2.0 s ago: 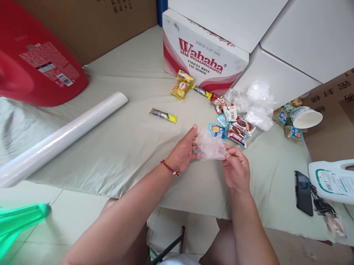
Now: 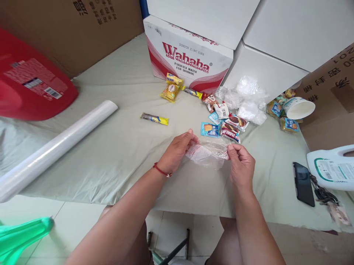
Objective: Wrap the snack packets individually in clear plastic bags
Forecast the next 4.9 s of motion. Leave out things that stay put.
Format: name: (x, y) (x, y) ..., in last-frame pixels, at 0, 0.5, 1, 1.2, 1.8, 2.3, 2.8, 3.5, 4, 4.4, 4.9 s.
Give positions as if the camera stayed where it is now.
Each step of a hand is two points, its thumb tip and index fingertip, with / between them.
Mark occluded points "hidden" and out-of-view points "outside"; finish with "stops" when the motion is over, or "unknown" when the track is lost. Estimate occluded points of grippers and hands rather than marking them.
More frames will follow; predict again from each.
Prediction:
clear plastic wrap sheet: (208, 153) (216, 150) (216, 151) (216, 155) (233, 155) (231, 153) (218, 148) (190, 147) (197, 158) (200, 161) (203, 163)
left hand: (198, 131)/(198, 143) (198, 148)/(196, 141) (192, 139)/(190, 137) (189, 131)/(191, 134) (222, 158)/(220, 168) (217, 154)/(211, 163) (194, 141)/(188, 148) (159, 137)/(152, 139) (167, 138)/(163, 139) (178, 144)/(175, 146) (177, 140)/(172, 134)
right hand: (230, 146)/(227, 148) (241, 143)/(240, 145) (242, 142)/(240, 144) (239, 143)/(237, 145) (254, 141)/(250, 142) (256, 140)/(252, 144) (247, 141)/(246, 143) (224, 156)/(224, 157) (233, 146)/(232, 149) (209, 156)/(208, 150) (214, 151)/(213, 154)

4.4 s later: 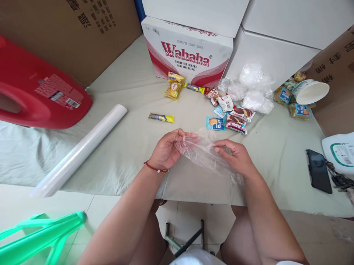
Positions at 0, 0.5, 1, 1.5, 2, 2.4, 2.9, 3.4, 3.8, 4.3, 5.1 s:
clear plastic wrap sheet: (207, 153) (211, 155) (216, 162) (215, 166) (227, 177) (227, 171) (217, 149) (207, 148) (200, 145) (198, 145) (192, 149)
left hand: (185, 138)/(183, 140) (184, 135)/(179, 130) (192, 143)/(198, 148) (197, 126)/(197, 124) (205, 122)/(214, 131) (211, 132)/(203, 140) (207, 130)/(201, 140) (202, 126)/(198, 134) (184, 120)/(180, 128) (174, 125)/(178, 120) (172, 117)/(170, 126)
right hand: (217, 148)/(214, 143) (221, 143)/(221, 146) (223, 143)/(222, 146) (218, 152)/(215, 152) (229, 161)/(228, 165) (231, 149)/(228, 151) (237, 137)/(235, 125) (216, 144)/(211, 143) (215, 149)/(210, 148) (203, 163)/(196, 171) (220, 161)/(211, 166)

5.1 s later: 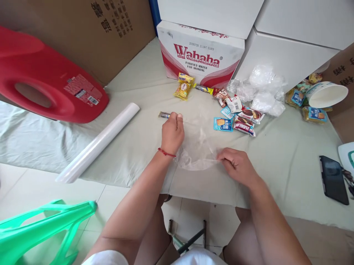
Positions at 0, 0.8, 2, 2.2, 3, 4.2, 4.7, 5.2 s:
clear plastic wrap sheet: (199, 147) (202, 149) (206, 155) (206, 156) (210, 161) (209, 158) (205, 155) (202, 160)
left hand: (181, 115)/(178, 125) (185, 133)/(183, 141) (182, 133)/(181, 145) (182, 133)/(181, 145) (190, 133)/(194, 132) (198, 141)/(196, 129) (198, 142)/(196, 129) (197, 146)/(196, 133)
right hand: (226, 161)/(217, 165) (220, 142)/(220, 141) (241, 139)/(240, 142) (243, 139)/(241, 142) (235, 141)/(234, 145) (220, 168)/(227, 176) (233, 128)/(235, 133) (226, 123)/(221, 117)

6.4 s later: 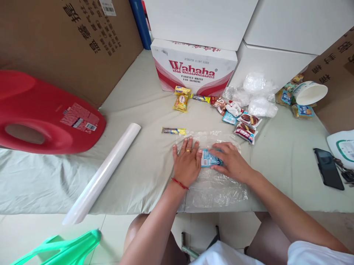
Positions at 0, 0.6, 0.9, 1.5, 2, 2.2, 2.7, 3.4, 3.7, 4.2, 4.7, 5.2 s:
blue cracker packet: (210, 158) (218, 154) (214, 155) (206, 162) (206, 162) (206, 162) (206, 162) (206, 162) (206, 162) (206, 162) (206, 162) hidden
brown and white snack packet: (220, 105) (220, 105) (220, 105) (218, 103) (211, 155) (207, 157) (206, 157) (212, 157) (221, 150) (209, 156) (209, 157) (216, 155)
left hand: (200, 151)/(200, 142) (200, 150)/(200, 142) (199, 150)/(199, 142) (202, 152)/(199, 143) (196, 147)/(195, 140) (203, 151)/(197, 140) (198, 148)/(197, 141) (198, 148)/(200, 144) (198, 148)/(200, 144) (200, 150)/(199, 144) (205, 155)/(202, 144) (215, 164)/(220, 158)
right hand: (212, 165)/(208, 151) (220, 163)/(216, 151) (215, 167)/(210, 154) (218, 107)/(221, 98) (212, 161)/(206, 147) (208, 165)/(201, 150) (214, 161)/(206, 152) (222, 161)/(212, 153) (222, 141)/(218, 143) (210, 148)/(208, 146) (210, 135)/(207, 125) (207, 135)/(207, 136)

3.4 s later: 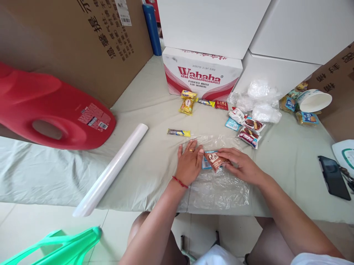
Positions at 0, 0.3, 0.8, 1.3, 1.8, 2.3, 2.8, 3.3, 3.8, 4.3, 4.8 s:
clear plastic wrap sheet: (216, 175) (216, 175) (216, 175) (216, 175) (218, 179) (215, 183) (212, 178) (206, 177) (209, 176) (211, 178) (215, 175)
blue cracker packet: (207, 163) (207, 163) (207, 163) (207, 163) hidden hidden hidden hidden hidden (221, 158) (223, 162)
brown and white snack packet: (215, 160) (225, 154) (213, 159) (213, 160) (220, 159) (213, 158) (208, 161) (208, 159) (211, 158) (213, 158) (213, 161)
left hand: (202, 151)/(204, 147) (202, 150)/(203, 147) (203, 153)/(203, 147) (209, 157)/(205, 147) (218, 167)/(223, 161) (210, 167)/(217, 164) (198, 156)/(194, 133) (178, 164)/(187, 170) (198, 168)/(213, 163) (204, 162)/(216, 159) (202, 166)/(215, 165)
right hand: (225, 164)/(215, 156) (226, 145)/(221, 147) (214, 152)/(211, 149) (213, 139)/(211, 129) (211, 139)/(210, 139) (218, 162)/(208, 161) (217, 171)/(205, 162) (217, 169)/(205, 161) (216, 169)/(206, 162) (216, 169)/(206, 163) (223, 196)/(221, 178)

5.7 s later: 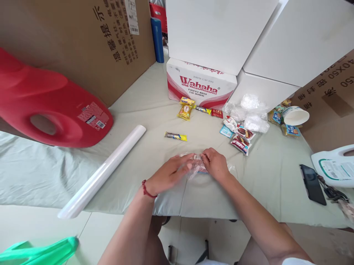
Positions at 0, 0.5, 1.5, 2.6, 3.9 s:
clear plastic wrap sheet: (198, 166) (192, 160) (201, 165) (212, 159) (249, 167)
brown and white snack packet: (200, 164) (200, 161) (202, 167) (207, 157) (248, 177)
left hand: (191, 168)/(198, 160) (176, 154)/(176, 157) (198, 153)/(196, 159) (210, 162)/(205, 159) (232, 171)/(229, 170)
right hand: (202, 154)/(202, 157) (204, 154)/(204, 158) (204, 165)/(196, 161) (219, 166)/(218, 170) (259, 169)/(257, 162)

